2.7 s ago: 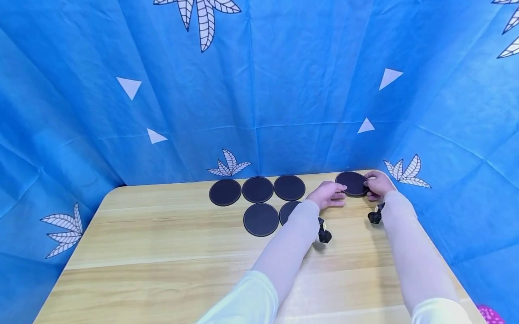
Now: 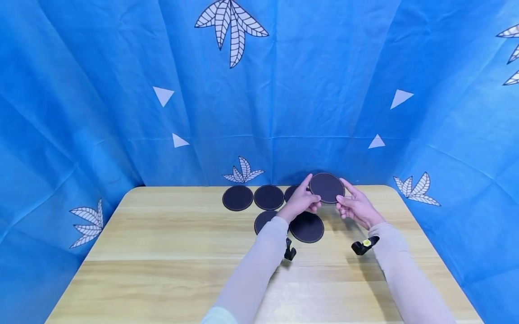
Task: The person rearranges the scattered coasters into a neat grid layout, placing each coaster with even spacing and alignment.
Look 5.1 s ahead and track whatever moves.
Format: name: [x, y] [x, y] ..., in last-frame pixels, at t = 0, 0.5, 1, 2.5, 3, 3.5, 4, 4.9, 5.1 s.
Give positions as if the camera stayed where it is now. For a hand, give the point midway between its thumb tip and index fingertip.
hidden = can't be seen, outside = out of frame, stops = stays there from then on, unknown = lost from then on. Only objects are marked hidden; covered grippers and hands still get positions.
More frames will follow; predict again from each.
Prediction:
round black coaster: [327, 188] [318, 188] [310, 188] [283, 194] [271, 199] [261, 203] [247, 208] [232, 223] [232, 223]
left hand: [314, 186] [304, 186] [295, 186] [268, 192] [256, 196] [245, 201] [231, 207] [217, 222] [216, 223]
right hand: [337, 188] [327, 187] [318, 187] [293, 193] [280, 196] [271, 200] [256, 207] [239, 222] [240, 223]

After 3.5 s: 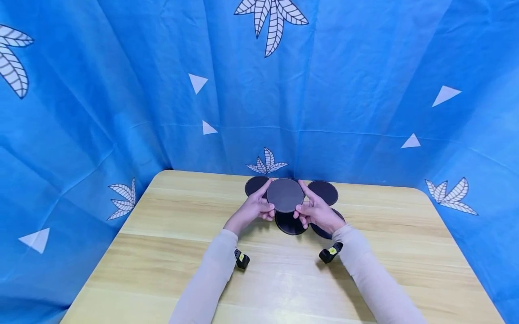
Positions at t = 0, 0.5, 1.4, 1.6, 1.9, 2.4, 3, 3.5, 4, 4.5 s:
round black coaster: [285, 195] [270, 200] [254, 213] stops
left hand: [269, 192] [254, 197] [240, 210] [239, 212] [239, 212] [240, 212] [240, 212] [240, 211] [241, 210] [247, 199]
right hand: [295, 193] [279, 199] [261, 212] [262, 213] [262, 214] [264, 214] [274, 213] [277, 212] [277, 212] [281, 204]

